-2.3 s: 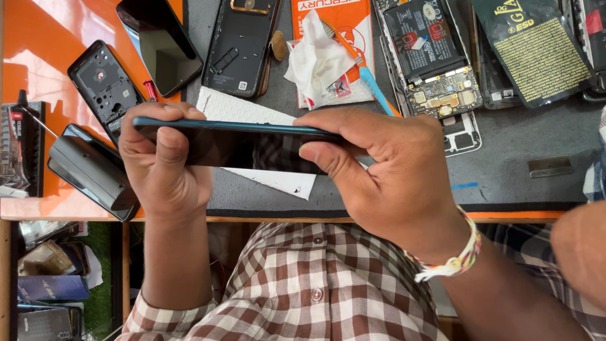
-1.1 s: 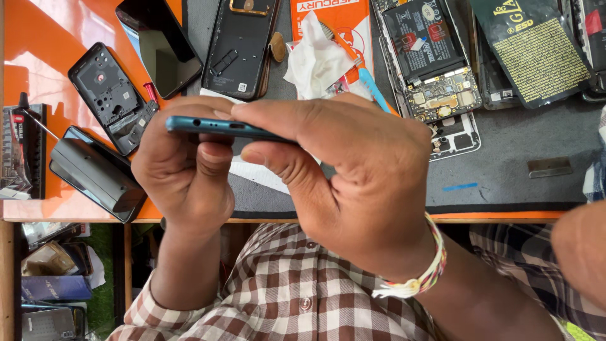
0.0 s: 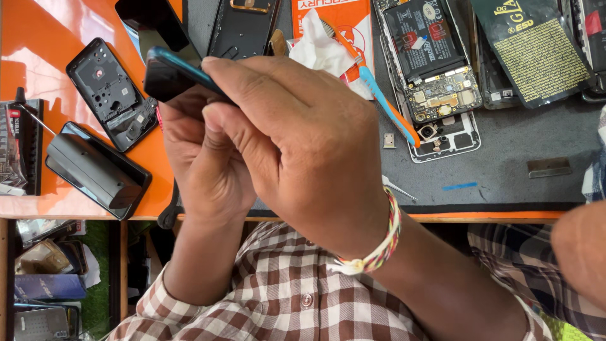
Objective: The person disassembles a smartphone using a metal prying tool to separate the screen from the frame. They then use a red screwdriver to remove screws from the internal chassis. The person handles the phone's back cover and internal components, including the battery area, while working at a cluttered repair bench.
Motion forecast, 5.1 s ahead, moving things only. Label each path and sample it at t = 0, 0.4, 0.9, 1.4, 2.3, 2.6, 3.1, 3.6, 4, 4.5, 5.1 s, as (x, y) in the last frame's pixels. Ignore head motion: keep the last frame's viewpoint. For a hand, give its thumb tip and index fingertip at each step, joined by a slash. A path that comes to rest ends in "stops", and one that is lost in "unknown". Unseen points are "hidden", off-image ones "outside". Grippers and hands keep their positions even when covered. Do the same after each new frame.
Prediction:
blue smartphone without back cover: (194, 83) (189, 76) (215, 96) (225, 109) (241, 137) (246, 127) (217, 128) (242, 129) (240, 153) (233, 165) (242, 198)
left hand: (215, 119)/(212, 94) (196, 103)/(207, 94) (176, 94)/(189, 80) (229, 114)/(212, 88) (227, 138)/(213, 93) (216, 130)/(218, 94) (201, 129)/(229, 82) (217, 160)/(238, 72) (206, 154)/(241, 88) (203, 170)/(250, 113) (209, 195)/(275, 146)
right hand: (216, 115)/(227, 72) (223, 116)/(231, 80) (251, 128)/(267, 96) (215, 130)/(229, 97) (258, 168)/(272, 115) (268, 174)/(275, 148) (262, 186)/(254, 136) (243, 204)/(233, 166) (301, 190)/(316, 141) (284, 217)/(282, 218) (283, 223)/(261, 210)

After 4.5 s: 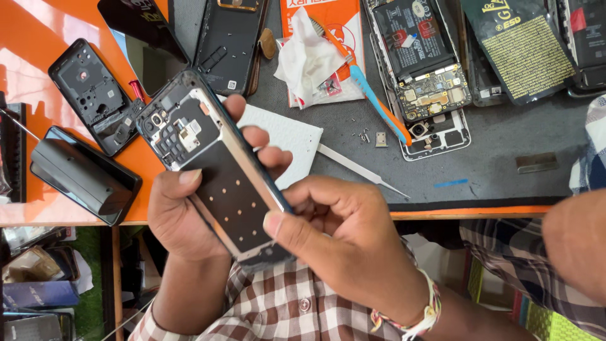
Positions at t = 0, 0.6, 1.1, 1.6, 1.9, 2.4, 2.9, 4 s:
blue smartphone without back cover: (218, 170) (227, 204) (176, 161) (185, 184) (207, 193) (125, 230) (70, 259) (253, 205)
white foam pad: (282, 144) (282, 144) (282, 144) (282, 144) (282, 144) (249, 145) (212, 94) (281, 159)
silver tweezers: (360, 169) (360, 169) (360, 169) (355, 167) (395, 171) (406, 164) stops
left hand: (186, 176)/(233, 116) (194, 202)/(260, 149) (135, 158)/(177, 94) (155, 178)/(188, 128) (181, 182)/(207, 137) (82, 231)/(108, 175) (33, 269)/(43, 211) (199, 158)/(290, 120)
right hand: (272, 222)/(271, 221) (270, 228)/(248, 215) (308, 198)/(305, 181) (383, 184)/(386, 171) (442, 177)/(430, 164) (282, 200)/(291, 131) (292, 157)/(289, 121) (313, 214)/(282, 219)

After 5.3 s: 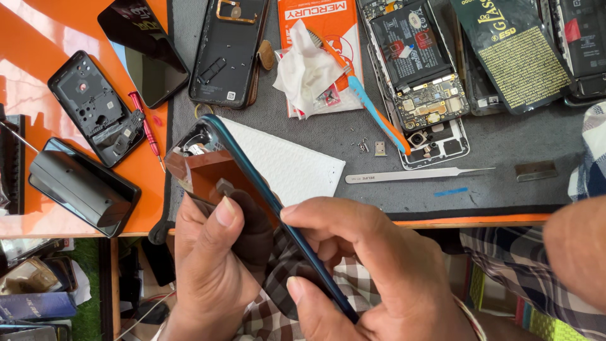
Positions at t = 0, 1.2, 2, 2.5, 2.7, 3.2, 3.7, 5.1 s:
blue smartphone without back cover: (258, 220) (261, 218) (286, 200) (277, 218) (279, 222) (274, 226) (273, 228) (254, 276)
left hand: (229, 204)/(243, 166) (236, 208)/(248, 157) (238, 217)/(273, 156) (222, 243)/(298, 155) (224, 248)/(311, 167) (207, 238)/(312, 165) (207, 208)/(199, 140) (211, 244)/(193, 196)
right hand: (292, 284)/(299, 208) (303, 275)/(312, 210) (338, 244)/(331, 171) (334, 261)/(316, 181) (339, 268)/(321, 199) (327, 272)/(317, 191) (321, 285)/(322, 211) (257, 244)/(255, 190)

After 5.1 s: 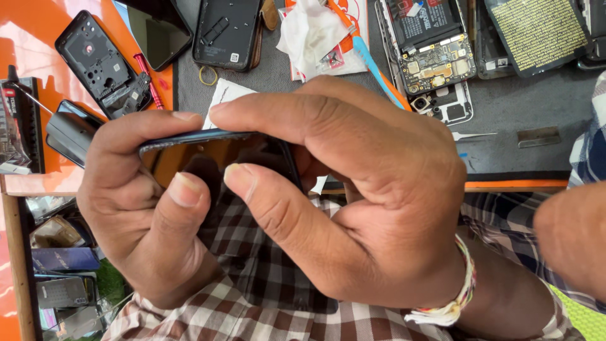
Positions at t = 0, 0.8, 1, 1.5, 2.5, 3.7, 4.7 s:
blue smartphone without back cover: (241, 213) (289, 116) (293, 118) (305, 102) (362, 100) (247, 112) (275, 121)
left hand: (196, 181)/(180, 135) (240, 104)/(205, 47) (275, 131)/(209, 40) (302, 125)/(245, 50) (289, 202)/(303, 159) (241, 158)/(188, 126) (287, 173)/(285, 141)
right hand: (240, 173)/(237, 113) (338, 197)/(333, 194) (341, 191)/(332, 172) (348, 164)/(341, 157) (328, 192)/(315, 165) (276, 148)/(261, 111) (310, 173)/(321, 126)

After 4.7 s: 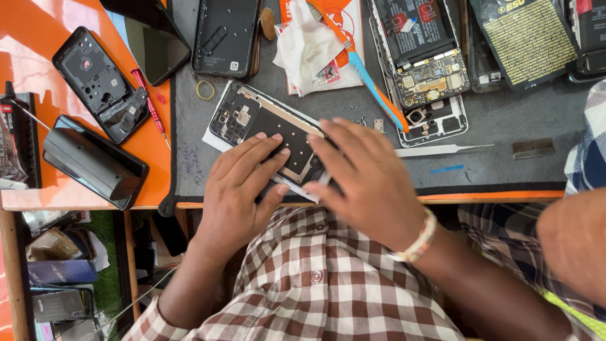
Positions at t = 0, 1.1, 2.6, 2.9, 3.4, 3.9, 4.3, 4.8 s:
red screwdriver: (151, 106) hidden (226, 26) (215, 41) (206, 35) (212, 29) (201, 41) (261, 101)
left hand: (286, 185)/(283, 153) (299, 190)/(294, 145) (303, 182)/(293, 145) (302, 181)/(293, 146) (301, 181)/(292, 145) (301, 180)/(292, 146) (301, 180)/(292, 146) (305, 187)/(288, 149)
right hand: (308, 185)/(318, 139) (129, 118)/(128, 116) (239, 28)/(245, 25) (235, 22)/(238, 29) (233, 25)/(235, 28) (237, 20)/(239, 25) (217, 27)/(221, 31) (275, 113)/(286, 100)

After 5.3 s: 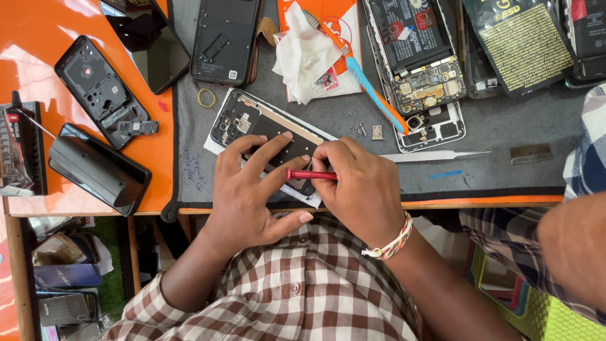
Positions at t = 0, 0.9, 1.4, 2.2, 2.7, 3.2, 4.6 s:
red screwdriver: (314, 174) (382, 146) (356, 143) (356, 141) (361, 141) (358, 141) hidden
left hand: (314, 213)/(300, 161) (311, 221)/(300, 162) (312, 219)/(298, 160) (312, 224)/(302, 160) (314, 227)/(302, 160) (313, 225)/(301, 160) (300, 209)/(286, 157)
right hand: (312, 170)/(321, 161) (350, 151)/(362, 125) (330, 153)/(387, 103) (329, 152)/(381, 107) (334, 151)/(386, 106) (331, 151)/(383, 105) (296, 174)/(277, 145)

